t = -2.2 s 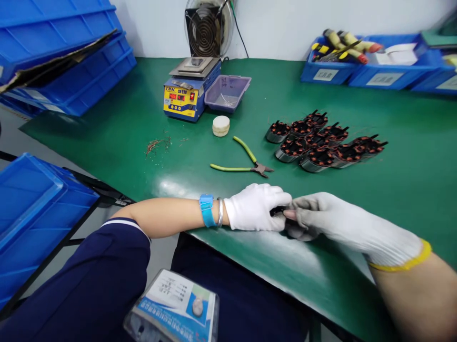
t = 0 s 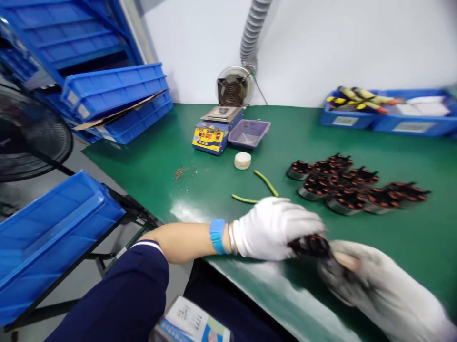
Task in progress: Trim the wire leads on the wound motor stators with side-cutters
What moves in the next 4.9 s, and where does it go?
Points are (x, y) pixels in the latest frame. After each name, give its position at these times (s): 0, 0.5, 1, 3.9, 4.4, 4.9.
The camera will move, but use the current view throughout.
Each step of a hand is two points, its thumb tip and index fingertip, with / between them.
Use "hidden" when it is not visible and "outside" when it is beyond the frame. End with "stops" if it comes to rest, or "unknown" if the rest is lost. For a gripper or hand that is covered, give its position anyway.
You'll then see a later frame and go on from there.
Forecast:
green-handled side-cutters: (261, 191) (261, 191) hidden hidden (323, 257) (306, 249)
black copper-wound stator: (309, 247) (300, 238) (271, 186) (274, 211) (267, 205) (269, 205)
left hand: (309, 256)/(320, 243) (305, 245)/(308, 223) (284, 200)/(275, 173) (286, 223)/(279, 218) (277, 209)/(275, 214) (275, 212)/(272, 214)

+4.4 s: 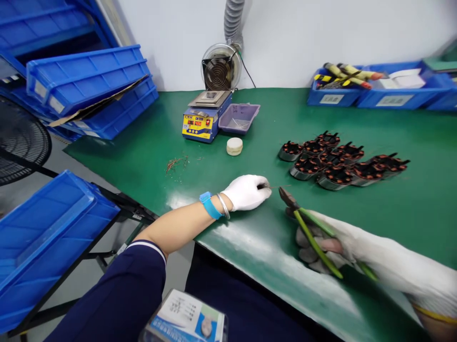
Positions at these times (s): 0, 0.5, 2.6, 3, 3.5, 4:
green-handled side-cutters: (314, 230) (298, 224) (445, 244) stops
black copper-wound stator: (305, 168) (305, 168) (301, 210) (299, 207) (300, 208) (298, 212)
left hand: (269, 190)/(268, 195) (267, 193)/(265, 195) (310, 230)/(303, 178) (312, 225)/(297, 176) (315, 231)/(300, 170) (311, 234)/(301, 169)
right hand: (319, 235)/(295, 218) (295, 229)/(281, 214) (333, 216)/(335, 209) (318, 215)/(319, 221) (316, 205)/(308, 188) (310, 199)/(314, 211)

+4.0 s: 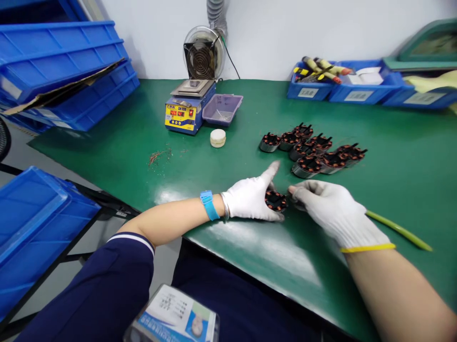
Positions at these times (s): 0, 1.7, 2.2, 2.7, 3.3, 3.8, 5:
black copper-wound stator: (275, 200) (272, 205) (272, 206) (276, 205) (276, 204) (276, 204) (280, 210)
left hand: (286, 220)/(278, 160) (276, 212)/(276, 207) (277, 212)/(276, 211) (275, 211)/(274, 208) (274, 215)/(276, 211) (274, 216)/(274, 210) (287, 229)/(287, 213)

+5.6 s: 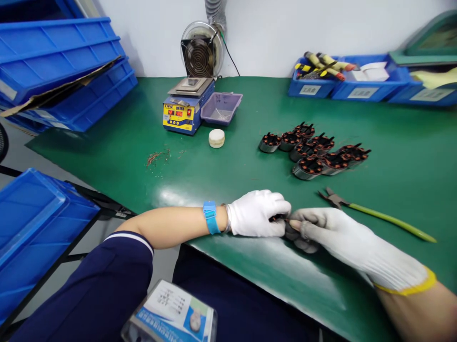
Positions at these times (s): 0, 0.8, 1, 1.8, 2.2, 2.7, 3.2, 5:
black copper-wound stator: (278, 219) (276, 218) (273, 216) (292, 230) (292, 219) (295, 230) (289, 224) (258, 192)
left hand: (281, 224)/(281, 222) (284, 233)/(290, 204) (290, 225)/(289, 183) (300, 233)/(271, 216) (297, 246)/(302, 205) (307, 243)/(278, 219) (303, 210)/(294, 217) (266, 197)/(263, 203)
right hand: (280, 231)/(293, 240) (276, 228)/(287, 234) (280, 224)/(292, 236) (316, 240)/(319, 259) (315, 234)/(316, 250) (318, 236)/(321, 252) (314, 236)/(314, 254) unknown

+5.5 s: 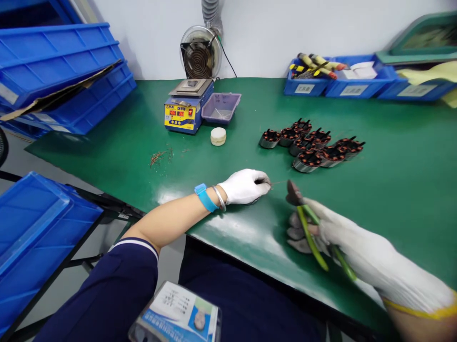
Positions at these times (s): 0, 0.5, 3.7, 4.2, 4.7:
green-handled side-cutters: (316, 226) (300, 226) (391, 198) stops
black copper-wound stator: (307, 161) (307, 161) (270, 205) stops
left hand: (269, 188)/(269, 193) (265, 191)/(263, 197) (271, 221)/(268, 169) (270, 220)/(273, 166) (272, 219)/(276, 170)
right hand: (306, 221)/(294, 198) (282, 221)/(270, 199) (289, 192)/(290, 201) unknown

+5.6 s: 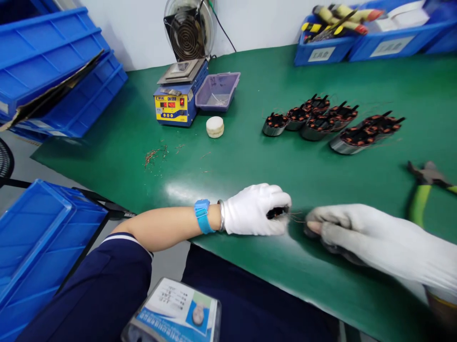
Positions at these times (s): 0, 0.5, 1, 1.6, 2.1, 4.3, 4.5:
green-handled side-cutters: (430, 190) (430, 190) (430, 190) (430, 190) (430, 190) hidden (313, 252)
black copper-wound stator: (276, 212) (277, 212) (273, 221) (300, 222) (290, 210) (260, 185) (259, 186)
left hand: (283, 220)/(283, 217) (282, 219)/(280, 215) (291, 212)/(286, 174) (291, 246)/(261, 228) (293, 221)/(260, 214) (267, 191)/(266, 194) (267, 190)/(267, 193)
right hand: (301, 228)/(325, 246) (275, 214)/(288, 228) (282, 220)/(302, 240) (325, 221)/(321, 244) (310, 220)/(306, 240) unknown

